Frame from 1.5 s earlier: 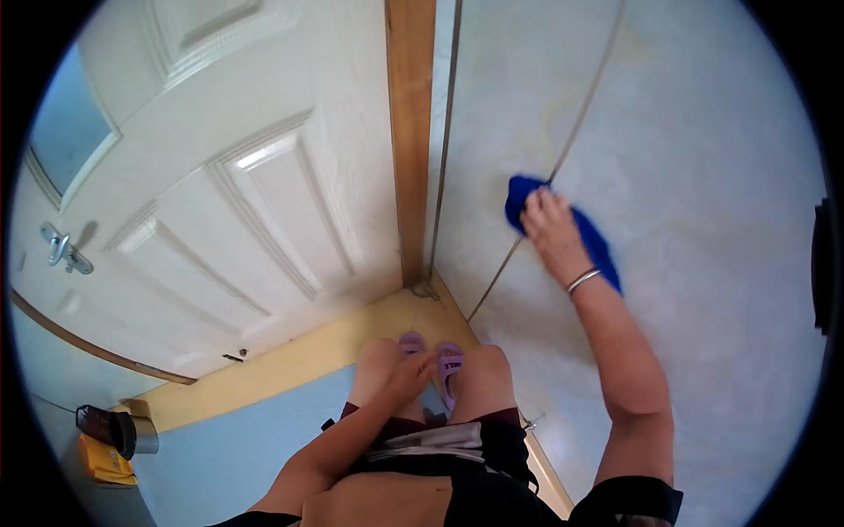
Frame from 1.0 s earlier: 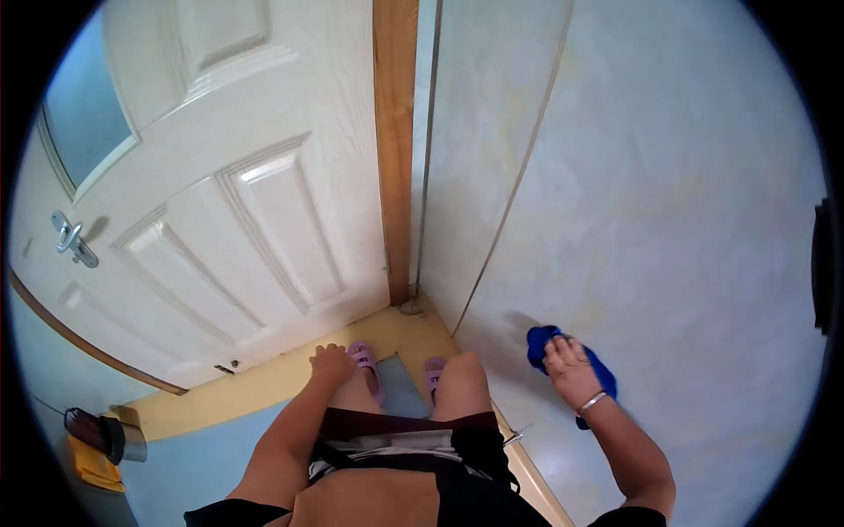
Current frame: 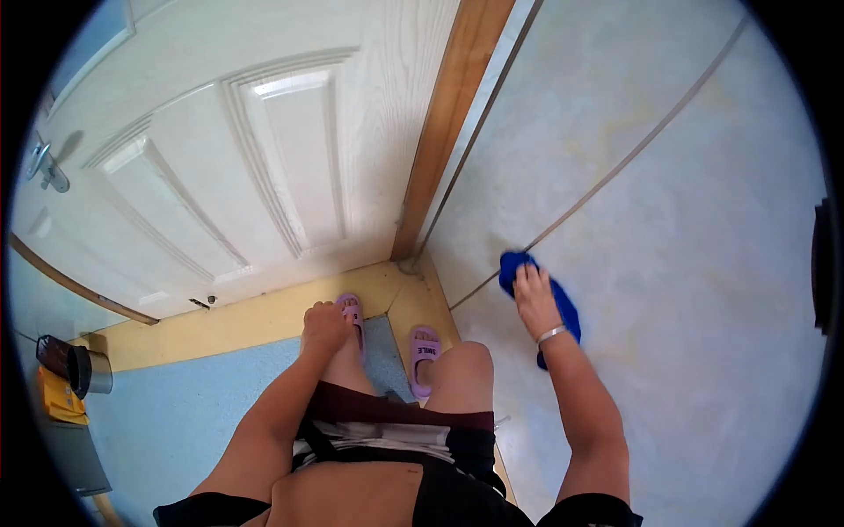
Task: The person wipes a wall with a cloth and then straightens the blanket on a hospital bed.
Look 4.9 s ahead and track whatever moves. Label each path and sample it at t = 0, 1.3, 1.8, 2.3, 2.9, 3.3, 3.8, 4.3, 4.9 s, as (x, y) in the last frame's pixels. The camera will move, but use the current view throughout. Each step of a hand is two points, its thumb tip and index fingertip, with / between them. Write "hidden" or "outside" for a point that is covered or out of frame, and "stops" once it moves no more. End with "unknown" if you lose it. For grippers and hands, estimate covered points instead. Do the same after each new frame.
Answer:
blue cleaning cloth: (541, 298) (523, 276) (642, 262) (590, 307) hidden (662, 365) (704, 417) (772, 336) (686, 345)
left hand: (350, 314)/(340, 313) (362, 335)/(346, 315) (361, 330)/(349, 318) (361, 319)/(352, 314) (357, 327)/(348, 317) stops
right hand: (521, 290)/(521, 273) (504, 269)/(503, 249) (653, 261)/(649, 235) (579, 298)/(582, 277) unknown

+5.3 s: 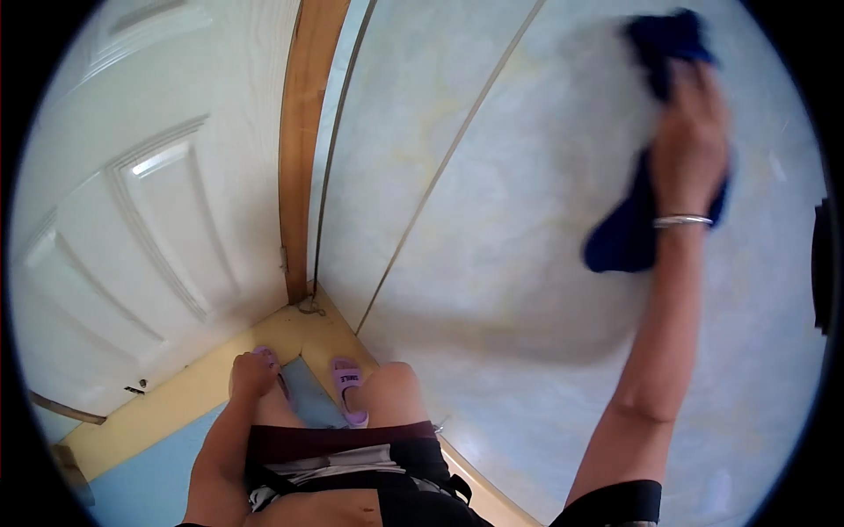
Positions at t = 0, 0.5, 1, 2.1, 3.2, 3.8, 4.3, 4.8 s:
blue cleaning cloth: (666, 148) (474, 374) (753, 370) (756, 364) (755, 379) (711, 394) (673, 417) (660, 401)
left hand: (274, 367)/(264, 366) (266, 361)/(259, 367) (271, 365)/(266, 367) (277, 367)/(266, 366) (356, 381)/(346, 377) (447, 435)/(443, 424) (458, 402)/(446, 422) (471, 408)/(462, 432)
right hand: (673, 107)/(674, 75) (455, 378)/(451, 363) (783, 352)/(800, 343) (774, 356)/(790, 341) unknown

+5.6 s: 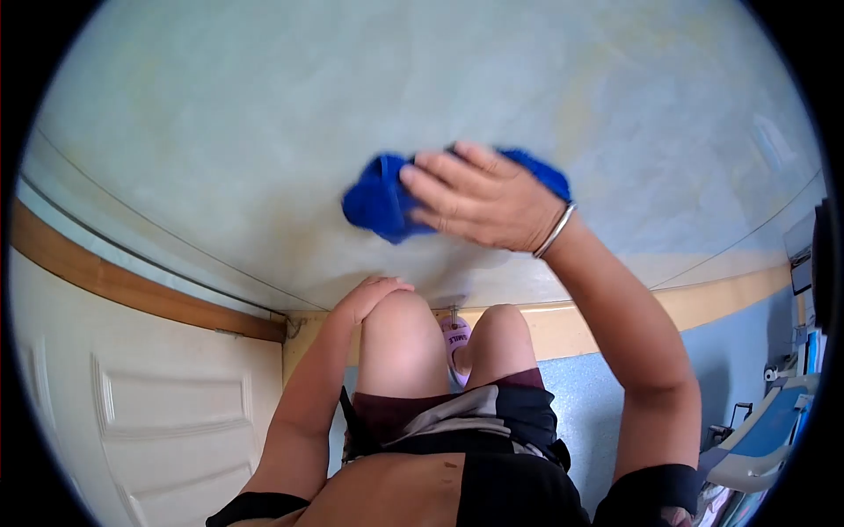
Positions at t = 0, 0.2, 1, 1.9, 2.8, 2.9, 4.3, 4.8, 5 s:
blue cleaning cloth: (442, 192) (545, 76) (459, 231) (593, 101) (373, 232) (344, 186) hidden (526, 259) (472, 265)
left hand: (402, 283)/(410, 290) (396, 280)/(409, 292) (424, 297)/(418, 291) (413, 295)/(407, 287) (367, 225)/(380, 221) (315, 178)/(319, 164) unknown
right hand: (441, 211)/(421, 203) outside (453, 245)/(433, 232) outside (488, 331)/(486, 316) (503, 339)/(504, 325) (541, 330)/(552, 321) stops

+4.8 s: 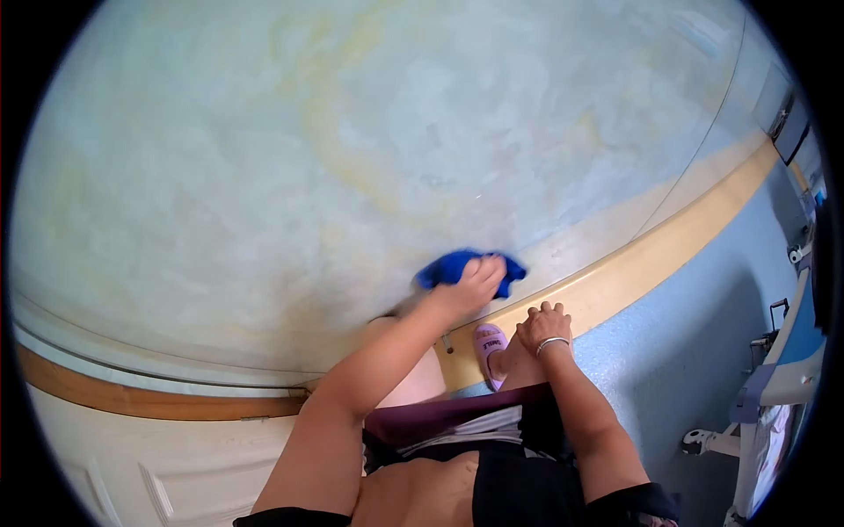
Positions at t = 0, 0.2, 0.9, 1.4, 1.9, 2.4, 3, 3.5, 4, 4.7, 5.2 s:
blue cleaning cloth: (470, 271) (419, 297) (553, 123) (416, 295) (284, 50) (350, 301) (352, 57) (376, 296) (272, 24) (137, 213) (276, 126)
left hand: (486, 282)/(493, 265) (429, 306)/(443, 292) (571, 130)/(570, 100) (421, 304)/(438, 289) (258, 92)/(255, 39) (347, 303)/(356, 294) (279, 107)/(267, 79) (387, 299)/(402, 285) outside (134, 253)/(112, 234) (272, 87)/(229, 73)

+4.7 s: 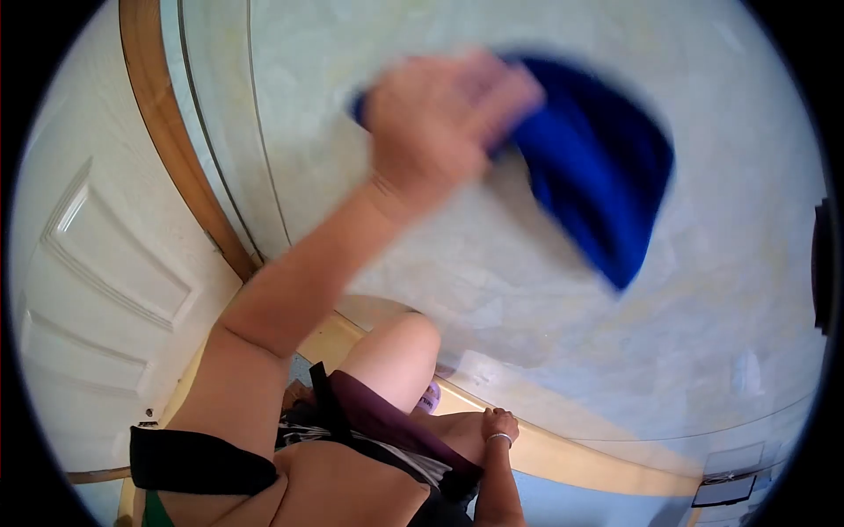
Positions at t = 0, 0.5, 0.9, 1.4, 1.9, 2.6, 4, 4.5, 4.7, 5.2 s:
blue cleaning cloth: (561, 138) (672, 299) (534, 328) (457, 199) (494, 357) (559, 228) (701, 340) (744, 325) (763, 318) (807, 293)
left hand: (480, 114)/(518, 93) (689, 290)/(697, 262) (548, 344)/(563, 342) (487, 182)/(475, 152) (500, 371)/(521, 367) (548, 204)/(552, 172) (710, 352)/(723, 337) unknown

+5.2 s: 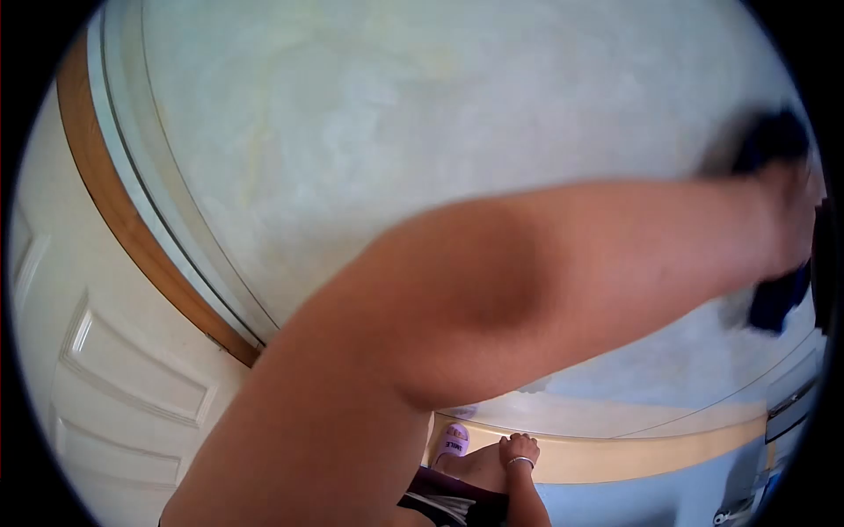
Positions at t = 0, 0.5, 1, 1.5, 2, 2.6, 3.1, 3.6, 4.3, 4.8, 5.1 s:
blue cleaning cloth: (778, 217) (633, 85) (422, 310) (574, 202) (647, 322) outside (578, 274) (452, 90) (439, 322) (505, 32) (494, 325)
left hand: (780, 242)/(777, 224) (513, 11)/outside (395, 275)/(409, 272) (522, 183)/(563, 171) (649, 342)/(663, 324) outside (593, 344)/(586, 295) (417, 85)/(439, 23) (443, 349)/(460, 352) outside (490, 331)/(511, 326)

